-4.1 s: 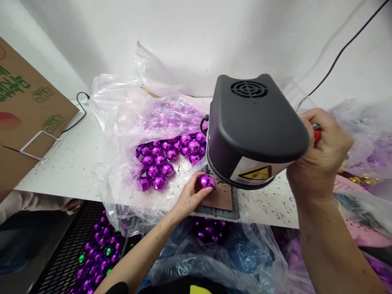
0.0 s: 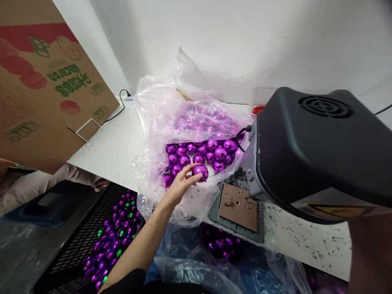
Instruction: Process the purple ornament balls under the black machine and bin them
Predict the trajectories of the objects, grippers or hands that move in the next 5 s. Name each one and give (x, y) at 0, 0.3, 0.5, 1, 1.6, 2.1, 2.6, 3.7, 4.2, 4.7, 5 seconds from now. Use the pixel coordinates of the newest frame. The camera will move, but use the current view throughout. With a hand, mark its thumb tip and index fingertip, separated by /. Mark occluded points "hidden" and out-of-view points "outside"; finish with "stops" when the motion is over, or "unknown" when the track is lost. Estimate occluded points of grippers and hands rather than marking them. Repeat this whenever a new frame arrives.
purple ornament ball: (200, 172) (217, 188) (223, 187) (236, 196) (240, 202) (242, 204) (243, 203) hidden hidden hidden hidden
purple ornament ball: hidden (183, 182) (183, 182) (183, 182) (183, 182) (183, 182) (183, 182) (183, 182) (189, 182) (214, 193) (233, 197)
red-handled machine lever: hidden outside outside outside outside (363, 269) (349, 265) hidden hidden hidden outside
left hand: (203, 173)/(201, 165) (222, 189)/(220, 181) (226, 189)/(226, 179) (239, 202)/(236, 191) (246, 210)/(245, 196) (246, 210)/(248, 196) (245, 211)/(247, 194) (238, 271)/(241, 232) (192, 189)/(189, 174) (220, 199)/(217, 185) (239, 203)/(236, 189)

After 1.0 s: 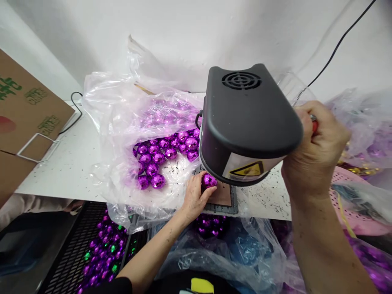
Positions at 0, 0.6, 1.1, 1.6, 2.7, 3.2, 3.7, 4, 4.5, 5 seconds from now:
purple ornament ball: (209, 180) (215, 185) (216, 186) (217, 185) hidden hidden hidden hidden hidden hidden
purple ornament ball: (157, 180) (157, 180) (157, 180) (157, 180) (157, 180) (164, 180) (186, 184) (205, 182) (198, 182) (212, 184)
red-handled machine lever: (313, 125) (315, 126) (290, 212) (283, 212) hidden hidden hidden (315, 127) stops
left hand: (212, 185)/(210, 176) (220, 191)/(217, 178) (220, 191)/(220, 178) (219, 192)/(218, 176) (219, 246)/(216, 211) (168, 185)/(163, 172) (192, 188)/(190, 175) (211, 186)/(208, 175) (194, 178)/(199, 181) (217, 188)/(214, 176)
right hand: (291, 107)/(282, 131) (296, 110)/(280, 131) (264, 195)/(268, 199) (261, 196)/(261, 198) unknown

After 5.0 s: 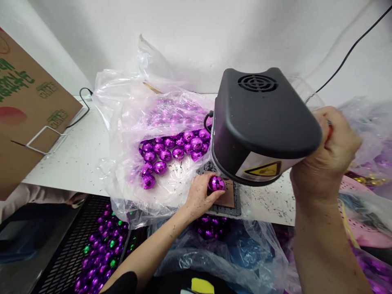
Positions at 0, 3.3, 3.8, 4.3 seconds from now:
purple ornament ball: hidden hidden (180, 171) (202, 186)
left hand: (221, 189)/(218, 177) (179, 162)/(174, 153) (182, 170)/(184, 162) (200, 182)/(205, 179)

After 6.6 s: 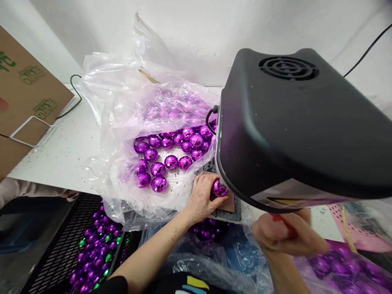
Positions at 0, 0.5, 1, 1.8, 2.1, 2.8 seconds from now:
purple ornament ball: (220, 189) (214, 212) hidden hidden hidden hidden
purple ornament ball: (185, 163) (185, 163) (185, 160) (207, 186) (216, 187) (220, 188)
left hand: (227, 198)/(223, 180) (219, 220)/(219, 198) (183, 167)/(193, 157) (213, 192)/(210, 176) (222, 193)/(220, 179) (227, 195)/(225, 180)

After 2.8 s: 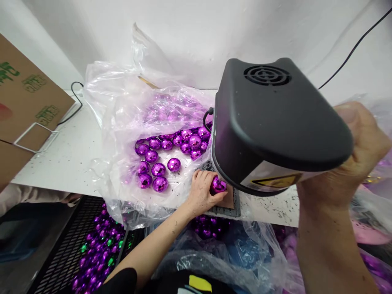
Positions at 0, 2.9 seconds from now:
left hand: (225, 192)/(223, 178) (186, 168)/(183, 153)
right hand: (348, 105)/(298, 132) (324, 113)/(302, 127)

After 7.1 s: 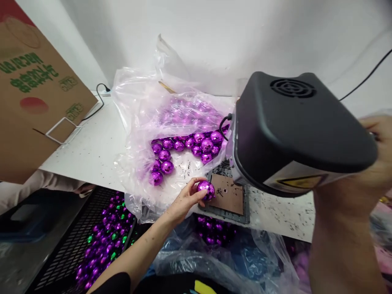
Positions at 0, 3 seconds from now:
purple ornament ball: (206, 191) (225, 231)
left hand: (208, 188)/(207, 181) (226, 253)/(236, 225)

